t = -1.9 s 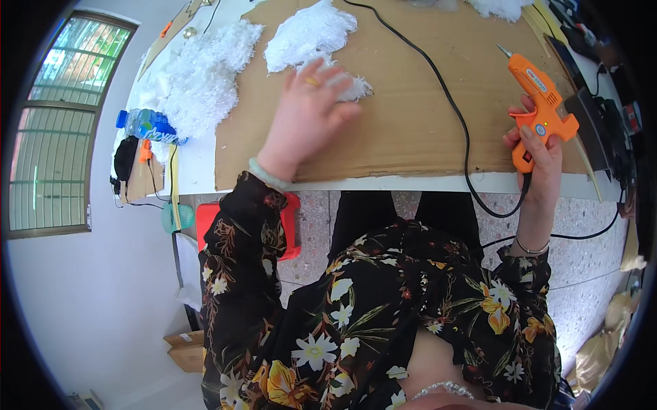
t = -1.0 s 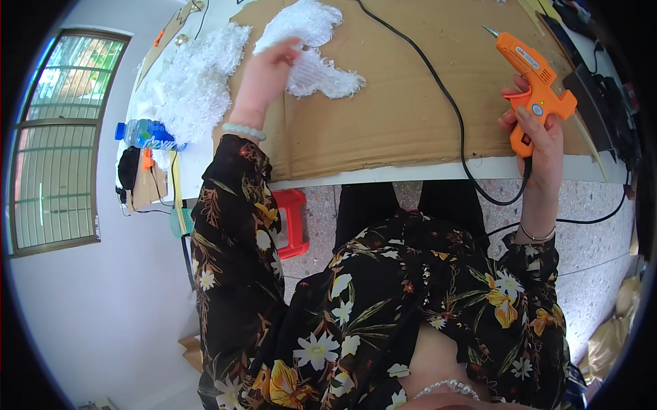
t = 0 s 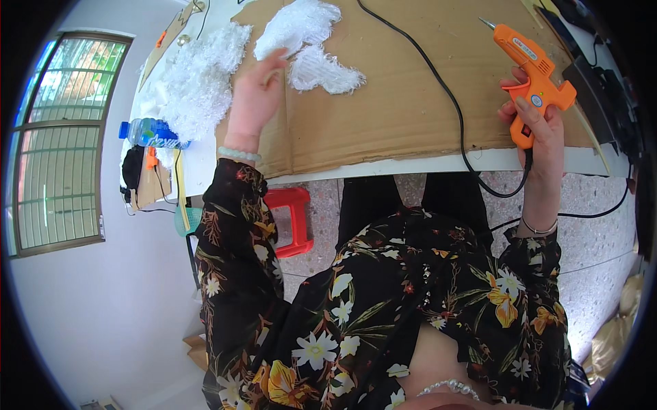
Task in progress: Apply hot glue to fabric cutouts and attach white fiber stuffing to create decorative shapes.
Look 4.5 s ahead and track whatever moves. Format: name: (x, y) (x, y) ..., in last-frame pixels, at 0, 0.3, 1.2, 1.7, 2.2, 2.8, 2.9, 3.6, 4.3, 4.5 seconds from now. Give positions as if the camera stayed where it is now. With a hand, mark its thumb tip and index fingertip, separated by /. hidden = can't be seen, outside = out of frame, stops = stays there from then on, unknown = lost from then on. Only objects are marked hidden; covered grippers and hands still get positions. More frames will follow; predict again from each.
orange hot glue gun: (534, 76) (533, 75) (539, 71) (531, 68) (543, 71) (544, 73) (543, 73) (544, 79) (559, 104) (552, 96)
white fluffy fabric cutout: (324, 72) (324, 72) (324, 72) (324, 72) (324, 72) (205, 133) (201, 129) (157, 47) hidden hidden
left hand: (280, 75)/(289, 61) (285, 88)/(279, 86) (245, 184)/(247, 180) (314, 278)/(313, 277) (285, 189)/(271, 169) (186, 138)/(179, 129) (181, 134)/(176, 125) (153, 57)/(139, 42) (187, 18)/(178, 23) (202, 55)/(193, 39)
right hand: (520, 98)/(514, 69) (519, 97)/(512, 69) (528, 96)/(521, 70) (535, 93)/(528, 66) (534, 95)/(531, 68) (531, 95)/(527, 69) (530, 95)/(526, 69) (532, 110)/(527, 77) (543, 138)/(538, 104) (538, 133)/(534, 96)

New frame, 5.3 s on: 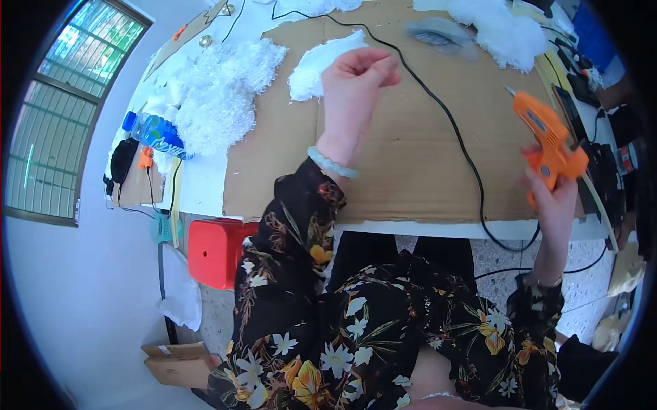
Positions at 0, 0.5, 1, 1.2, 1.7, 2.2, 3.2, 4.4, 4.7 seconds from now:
orange hot glue gun: (549, 140) (499, 103) (509, 114) stops
white fluffy fabric cutout: (316, 68) (316, 68) (316, 68) (316, 68) (316, 68) (316, 68) (333, 52) (377, 110) (399, 152)
left hand: (385, 58)/(384, 53) (391, 70)/(397, 67) (421, 86)/(419, 73) (422, 85)/(419, 73) (429, 91)/(423, 79) (411, 79)/(406, 64) (309, 13)/(307, 22) (368, 80)/(365, 72) (386, 202)/(397, 185)
right hand: (531, 169)/(537, 139) (508, 124)/(511, 97) (463, 111)/(461, 85) (450, 103)/(451, 89) (451, 102)/(452, 98) (467, 139)/(458, 135) (467, 152)/(455, 146) (431, 97)/(429, 94) (453, 127)/(438, 122)

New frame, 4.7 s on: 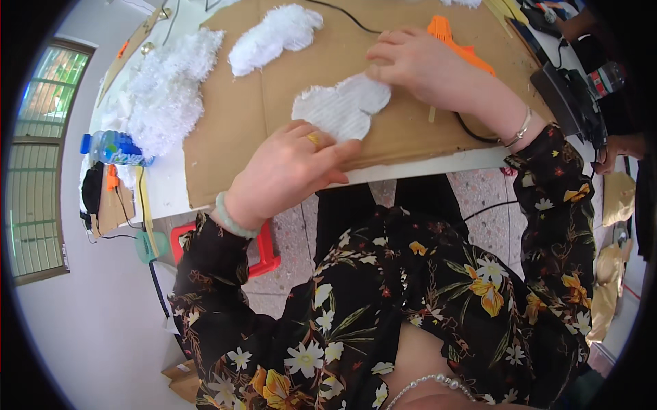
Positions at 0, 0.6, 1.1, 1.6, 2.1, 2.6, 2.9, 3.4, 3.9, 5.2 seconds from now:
white fluffy fabric cutout: (341, 107) (346, 114) (363, 106) (368, 115) (360, 112) (358, 111) (358, 111) (361, 100) (357, 104) (336, 112)
sheer gray mesh piece: hidden hidden hidden outside outside (372, 3) (336, 33) (384, 90) (363, 103) (338, 114)
left hand: (337, 162)/(344, 140) (308, 109)/(306, 92) (363, 158)/(370, 115) (376, 184)/(388, 131) (372, 178)/(387, 119) (347, 89)/(310, 24) (293, 78)/(294, 66) (335, 125)/(347, 113) (342, 134)/(352, 123) (322, 159)/(330, 138)
right hand: (398, 73)/(380, 70) (411, 100)/(388, 95) outside outside outside (389, 20)/(371, 12) (373, 23)/outside (443, 78)/(426, 60) (427, 100)/(408, 92) (407, 106)/(387, 100)

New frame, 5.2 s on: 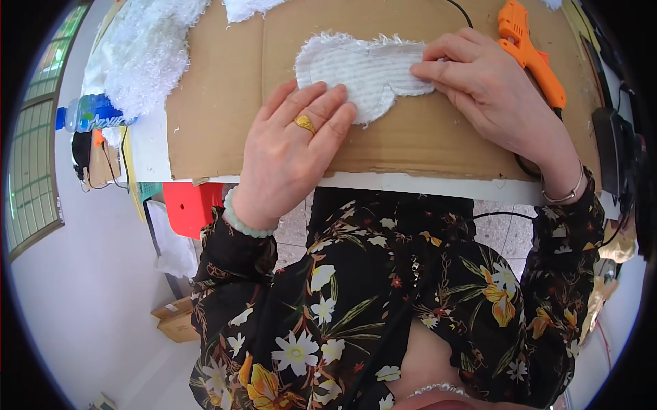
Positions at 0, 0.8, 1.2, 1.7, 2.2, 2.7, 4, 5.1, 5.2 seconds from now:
orange hot glue gun: (526, 51) (526, 51) (526, 51) (526, 51) (526, 51) (526, 51) (504, 66) (464, 73) (464, 72)
white fluffy fabric cutout: (359, 74) (361, 76) (361, 74) (373, 79) (369, 74) (382, 71) (390, 78) (398, 98) (399, 98)
sheer gray mesh piece: (361, 76) (363, 78) (363, 76) (377, 80) (372, 75) (390, 72) (390, 72) (391, 96) (391, 96)
left hand: (334, 128)/(347, 104) (309, 136)/(311, 118) (372, 187)/(367, 162) (375, 186)/(370, 154) (385, 179)/(377, 131) (386, 175)/(384, 125) (370, 167)/(398, 113) (376, 175)/(394, 123) (376, 175)/(394, 123)
right hand: (449, 83)/(425, 70) (450, 82)/(428, 68) (454, 76)/(431, 59) (486, 71)/(456, 57) (472, 81)/(441, 66) (547, 99)/(544, 41) (526, 108)/(481, 72) (476, 123)/(456, 86) (476, 123)/(461, 94)

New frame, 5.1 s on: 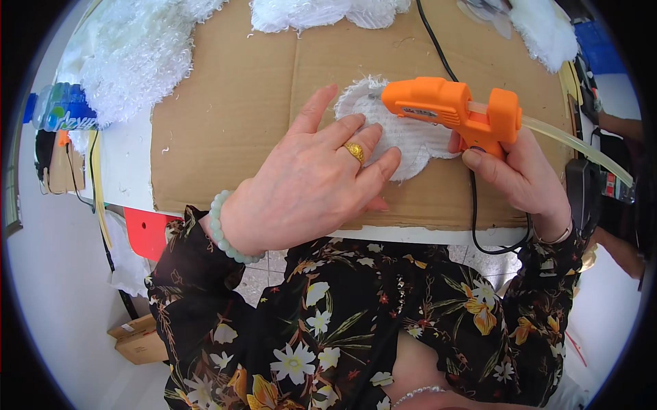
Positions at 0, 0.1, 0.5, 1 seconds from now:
orange hot glue gun: (460, 113) (460, 112) (468, 113) (478, 119)
right hand: (469, 160)/(451, 123) (468, 161)/(454, 131) (477, 158)/(469, 139) (489, 161)/(483, 141)

